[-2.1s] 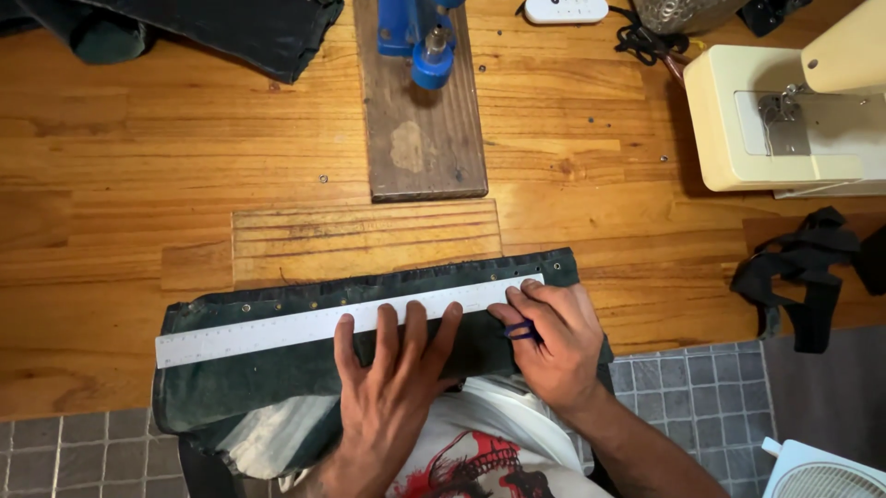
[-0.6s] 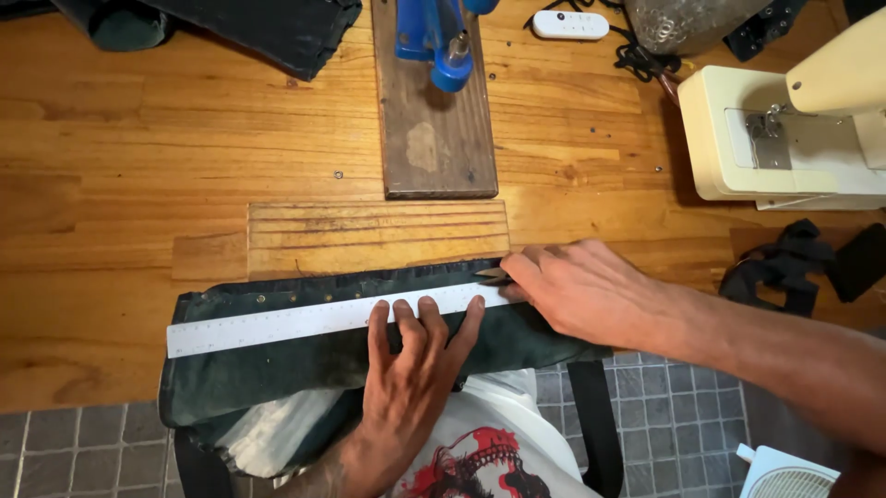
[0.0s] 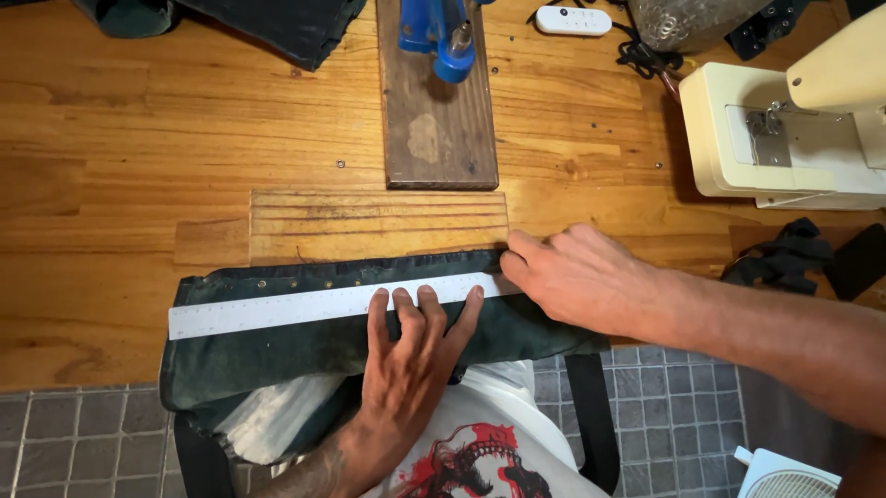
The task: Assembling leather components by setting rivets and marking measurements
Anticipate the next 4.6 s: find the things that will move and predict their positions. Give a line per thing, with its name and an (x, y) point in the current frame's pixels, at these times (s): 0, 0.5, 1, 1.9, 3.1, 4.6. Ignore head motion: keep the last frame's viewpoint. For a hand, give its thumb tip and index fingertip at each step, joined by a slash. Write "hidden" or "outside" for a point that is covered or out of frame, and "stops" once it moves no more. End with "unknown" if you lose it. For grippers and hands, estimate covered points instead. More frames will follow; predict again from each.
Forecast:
right hand: (531, 271)/(532, 274) (521, 277)/(520, 275) (517, 277)/(517, 268) (498, 282)/(514, 273) (490, 267)/(512, 260) (516, 266)/(511, 248)

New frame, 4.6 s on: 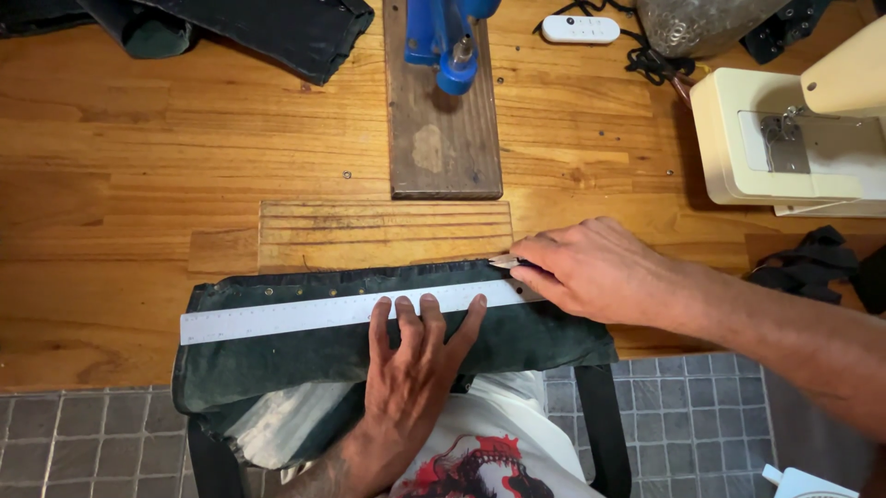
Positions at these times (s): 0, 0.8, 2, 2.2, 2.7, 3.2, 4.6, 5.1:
blue thread snips: (512, 261) (501, 284) (480, 282) (478, 283) hidden hidden (524, 242) (524, 272)
right hand: (515, 275)/(511, 257) (506, 294)/(528, 288) (483, 291)/(500, 285) (479, 291)/(496, 283) (495, 290)/(484, 273) (491, 296)/(503, 295) (528, 249)/(537, 261) (511, 288)/(511, 265)

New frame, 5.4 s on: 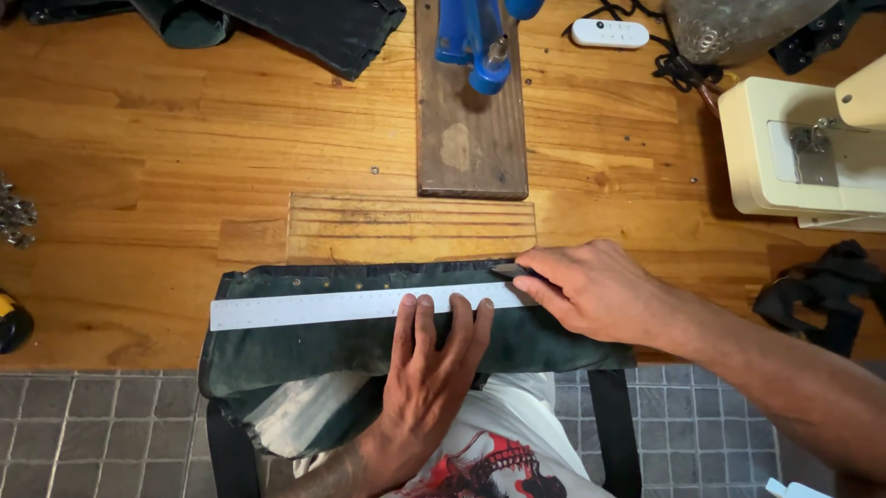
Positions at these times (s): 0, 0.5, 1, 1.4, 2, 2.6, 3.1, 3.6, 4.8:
blue thread snips: (518, 271) (496, 289) (489, 288) (480, 287) (473, 284) hidden hidden hidden (492, 271)
right hand: (520, 285)/(525, 274) (503, 300)/(512, 292) (496, 299)/(511, 291) (484, 297)/(503, 289) (478, 291)/(497, 284) (489, 295)/(504, 296) (483, 297)/(498, 300) (493, 282)/(487, 273) (504, 281)/(508, 294)

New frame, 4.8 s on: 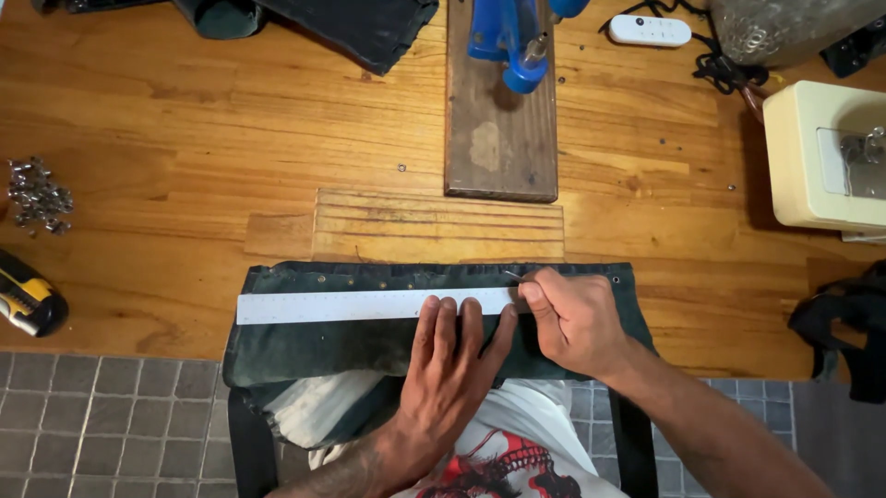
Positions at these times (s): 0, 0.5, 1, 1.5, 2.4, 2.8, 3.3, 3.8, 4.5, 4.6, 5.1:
blue thread snips: (518, 278) (516, 279) (495, 289) (482, 282) (464, 290) hidden hidden hidden hidden hidden hidden
left hand: (477, 337)/(509, 311) (464, 329)/(509, 310) (454, 328)/(502, 303) (458, 338)/(503, 307) (460, 342)/(487, 308) (465, 353)/(497, 311) (477, 358)/(505, 316) (471, 352)/(507, 310) (478, 358)/(509, 315) stops
right hand: (531, 290)/(533, 302) (529, 291)/(534, 306) (508, 299)/(530, 310) (486, 296)/(509, 283) (487, 295)/(495, 291) (484, 300)/(488, 297) (485, 300)/(505, 304) (495, 298)/(509, 305) (512, 270)/(513, 273) (503, 275)/(501, 275) (467, 275)/(491, 302)

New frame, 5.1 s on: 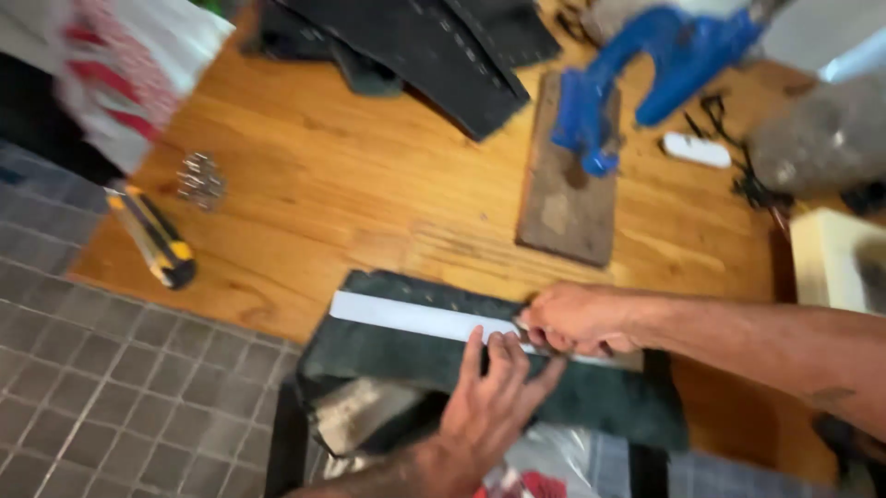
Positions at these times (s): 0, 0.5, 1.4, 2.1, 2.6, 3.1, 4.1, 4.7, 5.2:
metal ruler: (482, 331) (520, 321) (472, 204) (460, 178) stops
blue thread snips: hidden (669, 253) (677, 278) (677, 278) (677, 278) (677, 278) (677, 278) (677, 278) hidden
dark green leather piece with white patch: (462, 372) (462, 372) (474, 367) (468, 370) (469, 368) (479, 368) (480, 368) (501, 371) (591, 321)
left hand: (523, 387)/(561, 351) (535, 392)/(521, 352) (394, 199)/(399, 184) (214, 181)/(212, 183) (198, 183)/(195, 174) (231, 157)/(224, 128) (299, 136)/(307, 122) (491, 295)/(490, 268) (654, 220)/(641, 222)
right hand: (521, 314)/(540, 341) (670, 264)/(685, 269) (616, 323)/(611, 297) (604, 324)/(608, 299) (607, 325)/(609, 299) (614, 324)/(618, 298) (596, 336)/(615, 330) (622, 347)/(645, 351) (753, 241)/(740, 216)

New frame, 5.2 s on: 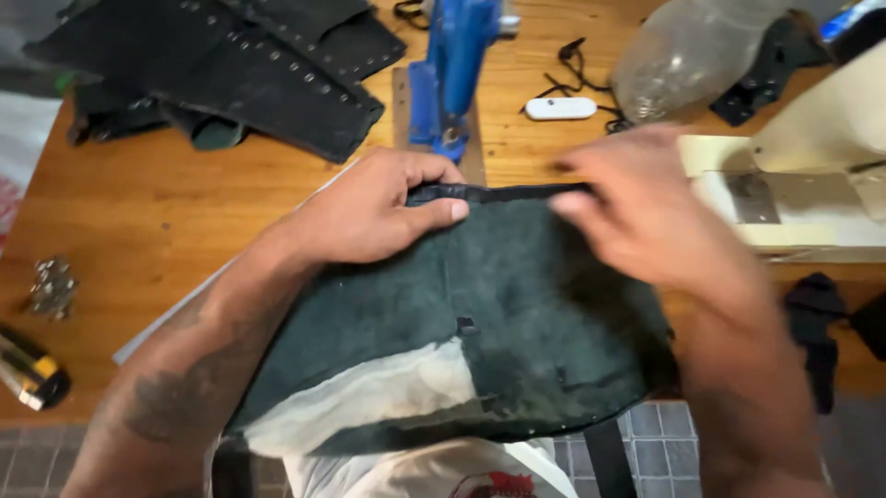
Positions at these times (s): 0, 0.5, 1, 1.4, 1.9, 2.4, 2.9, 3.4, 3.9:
dark green leather piece with white patch: (457, 315) (439, 281) (441, 267) (438, 268) (442, 271) (441, 272) (439, 271) stops
left hand: (461, 209)/(456, 213) (432, 149)/(434, 150) (433, 123)/(438, 123) (441, 128)/(447, 116) (448, 132)/(455, 120) (441, 136)/(450, 137) (444, 136)/(451, 140) (450, 136)/(445, 121) (449, 132)/(447, 119)
right hand: (558, 200)/(555, 175) (465, 142)/(462, 142) (464, 116)/(467, 122) (457, 123)/(459, 126) (457, 127)/(459, 127) (453, 127)/(451, 130) (453, 123)/(454, 128) (448, 120)/(452, 121) (448, 118)/(452, 117)

